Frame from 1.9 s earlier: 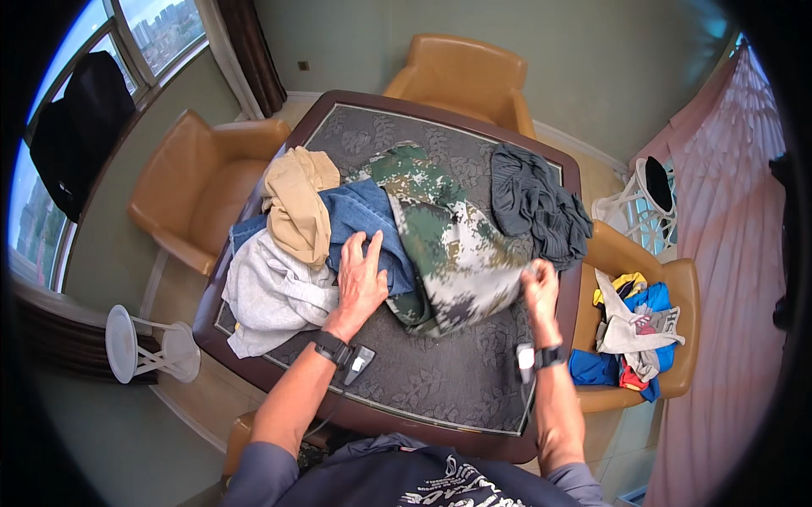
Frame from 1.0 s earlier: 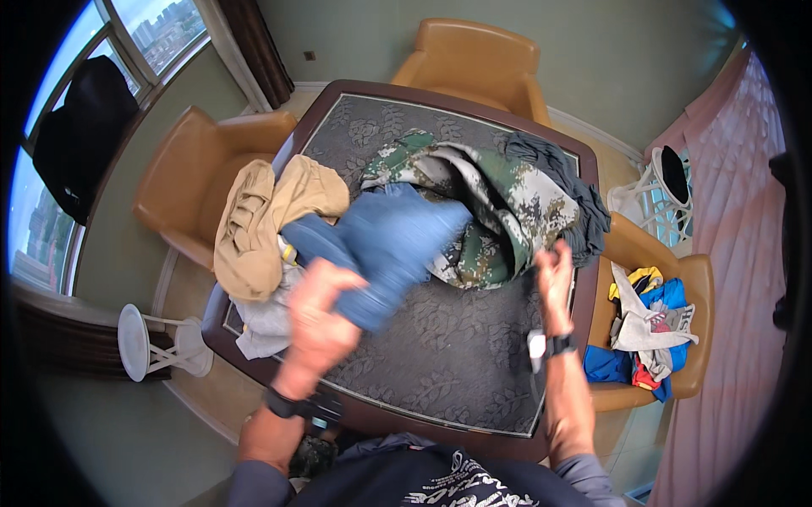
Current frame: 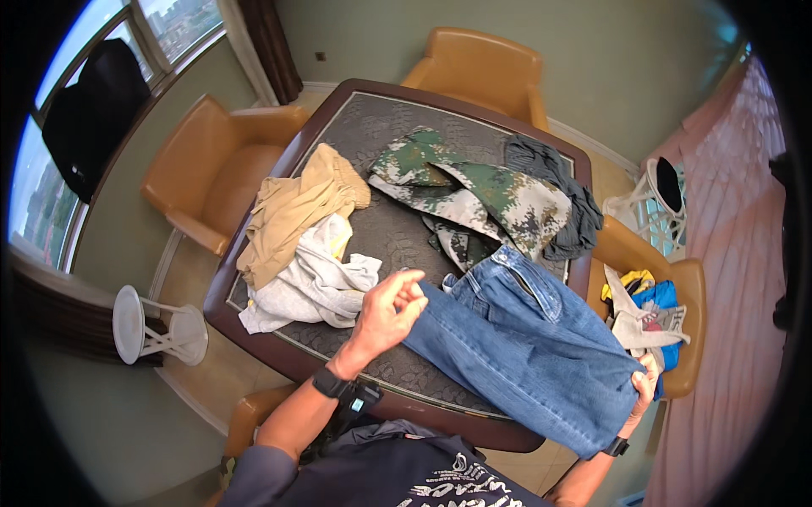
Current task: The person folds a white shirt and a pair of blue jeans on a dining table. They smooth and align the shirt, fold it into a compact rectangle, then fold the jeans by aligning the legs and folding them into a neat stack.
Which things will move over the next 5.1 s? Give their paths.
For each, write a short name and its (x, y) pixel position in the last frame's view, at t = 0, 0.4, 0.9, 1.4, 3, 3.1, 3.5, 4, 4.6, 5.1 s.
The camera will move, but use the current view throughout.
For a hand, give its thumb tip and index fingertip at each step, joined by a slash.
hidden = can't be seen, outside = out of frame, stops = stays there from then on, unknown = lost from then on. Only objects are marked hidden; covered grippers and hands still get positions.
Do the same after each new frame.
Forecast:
blue jeans: (533, 349) (505, 335) (498, 330) (498, 330) (469, 331) (469, 331) (488, 340) (583, 274) (489, 329) (486, 329)
camouflage garment: (476, 203) (476, 203) (471, 204) (474, 203) (357, 222) stops
left hand: (425, 303)/(424, 274) (475, 282)/(500, 241) (444, 283)/(471, 264) (386, 172)/(398, 163) (331, 248)/(321, 202) (329, 248)/(322, 206) (458, 318)/(453, 281) (478, 229)/(476, 224) (415, 360)/(429, 356) (420, 367)/(434, 360)
right hand: (635, 374)/(635, 375) (537, 375)/(557, 361) (530, 361)/(549, 352) (546, 330)/(554, 324) (423, 218)/(426, 201) (449, 225)/(451, 211) (524, 305)/(538, 294) (613, 232)/(626, 210) (487, 401)/(484, 379) (481, 396)/(489, 375)

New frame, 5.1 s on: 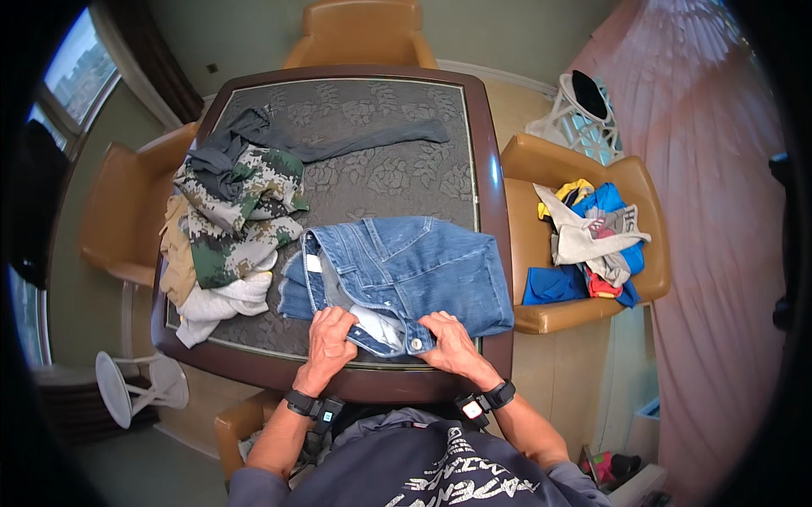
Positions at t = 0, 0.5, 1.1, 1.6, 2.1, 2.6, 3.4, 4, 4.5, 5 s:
blue jeans: (400, 279) (417, 302) (429, 308) (462, 296) outside (374, 249) (375, 232) (357, 227) (355, 232) (377, 219)
left hand: (342, 336)/(353, 325) (448, 376)/(445, 365) (377, 349)/(358, 327) (414, 308)/(416, 301) unknown
right hand: (418, 350)/(418, 326) (481, 326)/(488, 311) (485, 340)/(474, 304) (516, 292)/(499, 275) outside (452, 336)/(433, 321) (406, 83)/(404, 95) (410, 161)/(407, 159) (370, 132)/(381, 137) (350, 129)/(354, 130)

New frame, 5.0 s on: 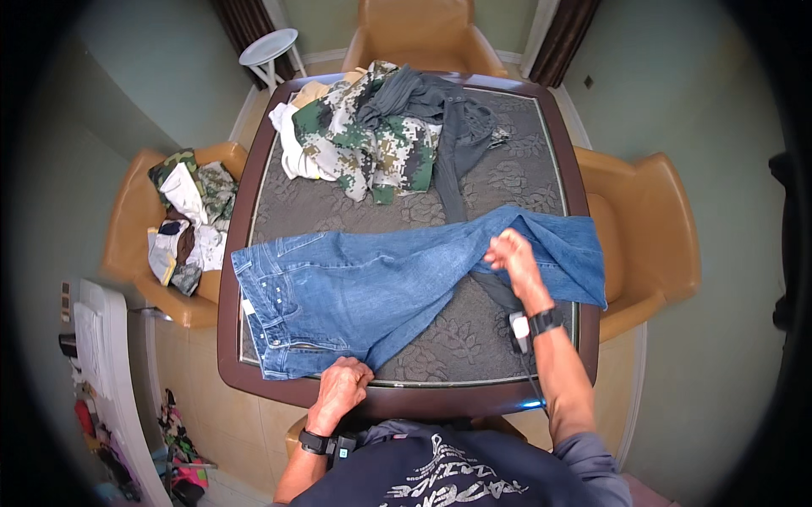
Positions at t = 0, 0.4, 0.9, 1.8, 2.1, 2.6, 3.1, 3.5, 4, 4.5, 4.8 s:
blue jeans: (387, 281) (383, 281) (373, 286) (387, 326) (399, 320) (415, 324) (389, 277) (389, 277) (382, 288) (383, 281) (388, 283)
left hand: (365, 380)/(367, 376) (388, 360)/(380, 333) (288, 343)/(265, 335) (288, 343)/(272, 329) (321, 326)/(309, 306) (333, 295)/(331, 295) (308, 276)/(296, 262) (271, 352)/(247, 337) (268, 348)/(251, 340) (366, 354)/(360, 338) (408, 370)/(418, 336)
right hand: (492, 240)/(494, 244) (502, 279)/(504, 269) (497, 276)/(499, 265) (501, 323)/(505, 323) (549, 301)/(554, 290) (573, 312)/(572, 311) (542, 271)/(542, 265) (534, 362)/(536, 335) (558, 346)/(559, 340) (590, 317)/(596, 309) (567, 371)/(592, 349)

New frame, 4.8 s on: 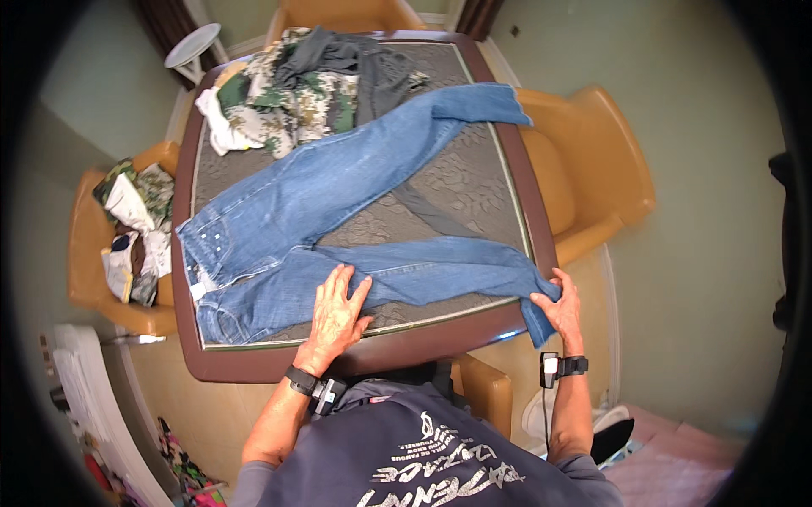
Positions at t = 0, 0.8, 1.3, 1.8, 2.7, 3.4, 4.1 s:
blue jeans: (330, 234) (369, 230) (322, 240) (310, 235) (289, 227) (322, 225) (325, 246)
left hand: (367, 320)/(368, 280) (384, 250)/(379, 239) (251, 327)/(233, 320) (242, 340)/(224, 332) (266, 312)/(258, 302) (296, 292)/(291, 287) (308, 321)/(306, 321)
right hand: (533, 298)/(554, 272) (643, 256)/(648, 250) (426, 285)/(423, 278) (340, 252)/(346, 238) (412, 252)/(414, 250) (423, 270)/(422, 262) (455, 337)/(455, 336)

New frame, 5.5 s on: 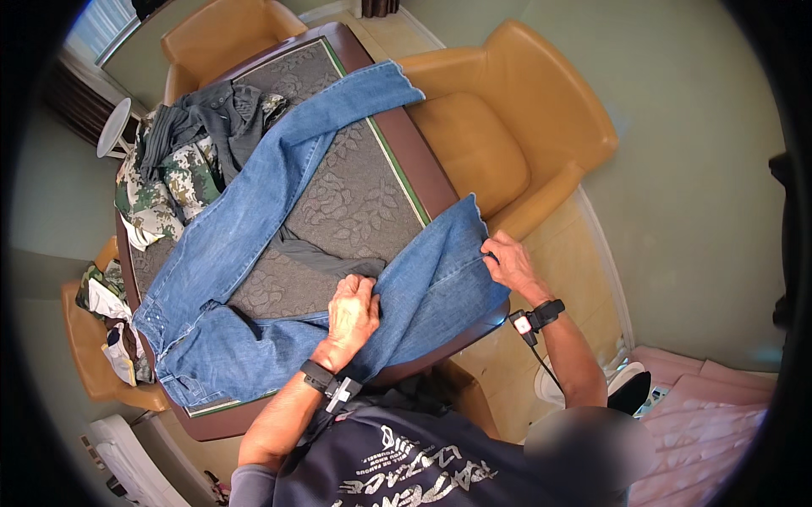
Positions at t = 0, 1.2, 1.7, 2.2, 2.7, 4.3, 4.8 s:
left hand: (376, 299)/(372, 282) (377, 291)/(380, 278) (421, 327)/(429, 323) (420, 310)/(421, 298) (441, 298)/(438, 292) (397, 248)/(394, 235) (339, 368)/(327, 352)
right hand: (487, 256)/(487, 250) (495, 293)/(493, 277) (491, 271)/(486, 265) (500, 321)/(505, 320) (506, 284)/(514, 290) (538, 273)/(537, 270) (454, 236)/(450, 217)

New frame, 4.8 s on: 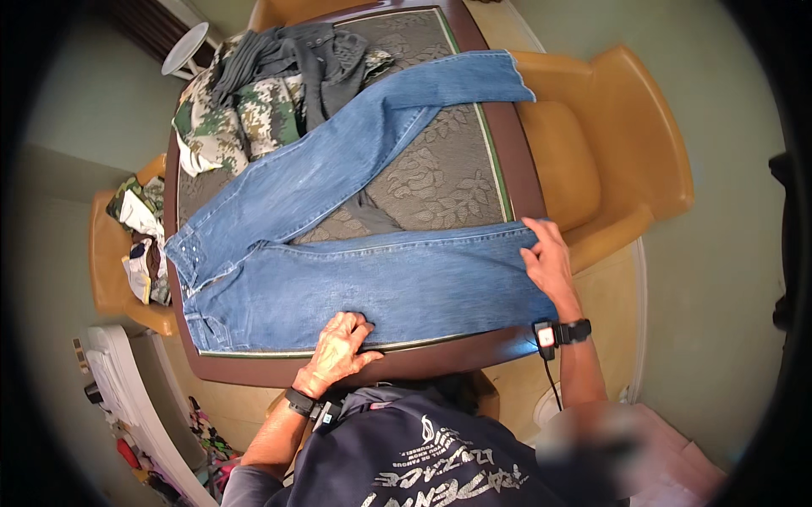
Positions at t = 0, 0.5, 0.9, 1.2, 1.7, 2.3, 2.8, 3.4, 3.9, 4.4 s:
blue jeans: (324, 241) (313, 253) (303, 244) (285, 235) (297, 250) (284, 253) (283, 253) (303, 252) (291, 240) (328, 232)
dark gray garment: (302, 61) (302, 61) (302, 61) (302, 61) (303, 65) (325, 44) (323, 50) (316, 51) stops
left hand: (377, 348)/(369, 329) (362, 357)/(367, 351) (339, 272)/(336, 260) (328, 200)/(318, 179) (356, 202)/(348, 183) (348, 203)/(340, 190) (335, 198)/(328, 185) (332, 204)/(331, 195) (320, 177)/(308, 152) (368, 211)/(363, 186)
right hand: (529, 248)/(530, 228) (522, 219)/(521, 212) (426, 169)/(423, 169) (351, 122)/(352, 113) (351, 155)/(375, 157) (356, 42)/(372, 28) (387, 94)/(391, 96) (444, 159)/(436, 144) (464, 102)/(468, 96) (520, 170)/(515, 142)

